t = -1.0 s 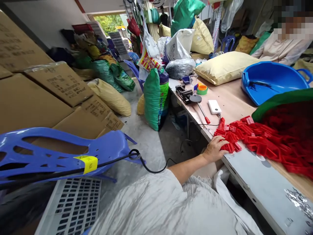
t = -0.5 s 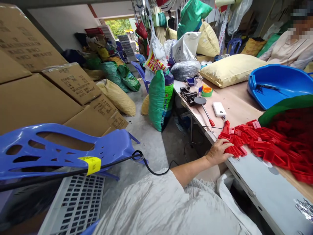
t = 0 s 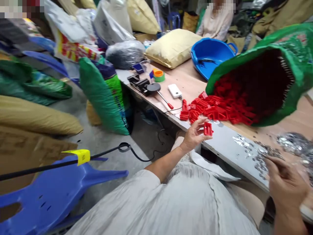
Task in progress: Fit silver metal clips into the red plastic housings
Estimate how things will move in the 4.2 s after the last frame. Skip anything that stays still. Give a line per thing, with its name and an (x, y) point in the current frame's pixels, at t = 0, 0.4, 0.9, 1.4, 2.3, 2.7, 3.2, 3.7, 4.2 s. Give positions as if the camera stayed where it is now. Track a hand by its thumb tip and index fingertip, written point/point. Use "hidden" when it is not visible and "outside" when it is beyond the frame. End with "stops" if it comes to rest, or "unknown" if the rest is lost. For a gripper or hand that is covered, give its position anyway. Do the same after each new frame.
red plastic housing: (208, 129) (225, 147) (224, 146) (223, 152) (225, 156) (226, 162) (228, 167) (225, 156) (223, 155)
small yellow-handled screwdriver: hidden (249, 154) (251, 159) (248, 166) (247, 167) (246, 168) (244, 171) hidden hidden
silver metal clip: hidden (235, 147) (235, 150) (231, 155) hidden hidden hidden hidden hidden
left hand: (213, 138)/(207, 119) (228, 161)/(226, 139) (227, 154)/(224, 138) (230, 162)/(227, 149) (233, 165)/(230, 154) (237, 173)/(236, 162) (236, 179)/(235, 166) (230, 164)/(224, 152) (228, 162)/(223, 151)
right hand: (254, 165)/(248, 157) (241, 152)/(238, 150) (240, 155)/(237, 153) (236, 160)/(234, 158) (239, 160)/(237, 160) (233, 162)/(236, 164) (235, 169)/(235, 167) (242, 153)/(241, 151) (241, 141)/(240, 142)

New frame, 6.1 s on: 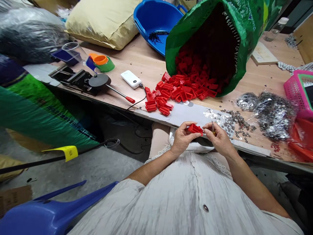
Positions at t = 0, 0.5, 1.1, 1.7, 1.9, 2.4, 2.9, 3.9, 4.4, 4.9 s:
small yellow-handled screwdriver: (213, 130) (211, 129) (205, 130) (204, 131) (204, 131) (209, 129) hidden hidden (223, 126) (219, 126)
left hand: (201, 135)/(196, 124) (200, 133)/(197, 123) (197, 130)/(200, 122) (196, 130)/(199, 123) (196, 129)/(199, 124) (199, 130)/(197, 122) (196, 123)/(197, 126) (191, 141)/(189, 135) (169, 115)/(166, 107) (170, 112)/(166, 105)
right hand: (205, 130)/(203, 129) (206, 129)/(203, 124) (203, 130)/(199, 129) (203, 130)/(199, 130) (202, 130)/(198, 130) (207, 130)/(203, 129) (204, 134)/(200, 125) (224, 126)/(222, 126) (219, 125)/(219, 125) (218, 125)/(215, 125)

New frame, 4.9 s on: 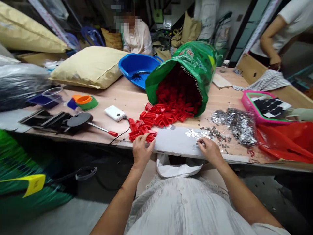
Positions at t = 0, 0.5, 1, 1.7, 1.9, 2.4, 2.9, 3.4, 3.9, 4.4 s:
red plastic housing: (150, 138) (176, 152) (184, 152) (184, 158) (185, 157) (187, 165) (187, 157) (186, 160) (178, 151) (177, 151)
small yellow-handled screwdriver: (201, 144) (200, 146) (201, 150) (200, 156) (202, 149) (197, 156) (200, 155) (198, 156) hidden hidden
left hand: (154, 139)/(150, 134) (175, 140)/(179, 141) (182, 147)/(188, 147) (185, 151)/(189, 151) (185, 151)/(188, 149) (188, 157)/(192, 156) (190, 162)/(191, 154) (189, 164)/(189, 157) (178, 153)/(179, 144) (177, 153)/(177, 143)
right hand: (199, 143)/(198, 143) (195, 145)/(195, 146) (193, 149)/(192, 149) (192, 154)/(185, 155) (193, 150)/(191, 151) (188, 160)/(195, 157) (191, 156)/(194, 154) (191, 160)/(190, 155) (198, 141)/(197, 139) (196, 134)/(196, 134)

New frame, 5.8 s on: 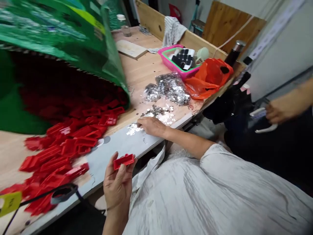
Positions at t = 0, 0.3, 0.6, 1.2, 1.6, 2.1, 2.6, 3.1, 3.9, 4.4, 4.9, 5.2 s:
red plastic housing: (124, 161) (120, 160) (120, 161) (120, 162) (120, 163) (122, 158) (122, 159) (118, 159) (116, 170) stops
small yellow-handled screwdriver: hidden hidden (141, 138) (140, 149) (141, 148) (140, 151) (139, 152) (136, 150) hidden hidden (136, 163) (139, 150)
silver metal clip: hidden (138, 131) (131, 146) (129, 156) hidden hidden hidden hidden hidden hidden hidden hidden
left hand: (126, 163)/(117, 153) (119, 164)/(114, 154) (118, 165)/(115, 151) (119, 165)/(117, 150) (127, 164)/(121, 156) (131, 160)/(126, 149) (130, 160)/(128, 151) (129, 162)/(124, 153) (122, 175)/(121, 160) (122, 176)/(122, 159) (124, 175)/(122, 158) (124, 175)/(120, 159)
right hand: (141, 126)/(139, 126) (140, 130)/(139, 132) (132, 145)/(133, 146) (132, 159)/(131, 156) (139, 152)/(131, 151) (137, 153)/(134, 154) (138, 152)/(136, 155) (135, 154)/(134, 154) (134, 164)/(126, 173) (136, 162)/(126, 173) (133, 166)/(130, 171) (133, 162)/(133, 156)

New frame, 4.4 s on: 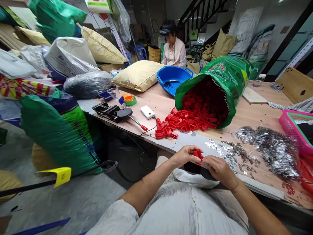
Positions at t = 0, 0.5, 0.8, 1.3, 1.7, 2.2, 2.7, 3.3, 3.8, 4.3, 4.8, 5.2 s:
red plastic housing: (198, 155) (199, 156) (200, 156) (202, 155) (196, 151) (196, 152) (196, 152) (198, 154) (200, 160) (192, 170) hidden hidden
small yellow-handled screwdriver: hidden (209, 164) (216, 160) (214, 159) (210, 160) (206, 159) (203, 158) hidden hidden hidden hidden hidden
left hand: (202, 162)/(202, 153) (203, 163)/(204, 153) (204, 163)/(204, 152) (206, 163)/(205, 153) (199, 158)/(201, 151) (199, 158)/(201, 151) (200, 158)/(201, 152) (199, 152)/(197, 152) (199, 153)/(200, 157) (194, 165)/(191, 166) stops
right hand: (207, 164)/(200, 163) (206, 164)/(202, 164) (208, 162)/(208, 159) (207, 159)/(208, 158) (206, 160)/(203, 157) (204, 159)/(201, 158) (202, 158)/(200, 158) (207, 162)/(202, 152) (206, 162)/(201, 156) (207, 158)/(203, 155) (192, 139)/(189, 132) (191, 137)/(189, 132)

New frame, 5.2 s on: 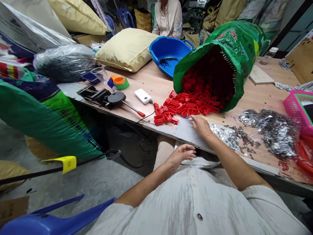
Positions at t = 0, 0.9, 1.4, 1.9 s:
silver metal clip: hidden hidden (225, 130) (208, 141)
left hand: (194, 151)/(194, 149) (203, 148)/(200, 140) (204, 149)/(202, 140) (208, 148)/(206, 139)
right hand: (193, 122)/(190, 117) (227, 134)/(225, 133) (226, 132)/(225, 131) (212, 143)/(211, 143)

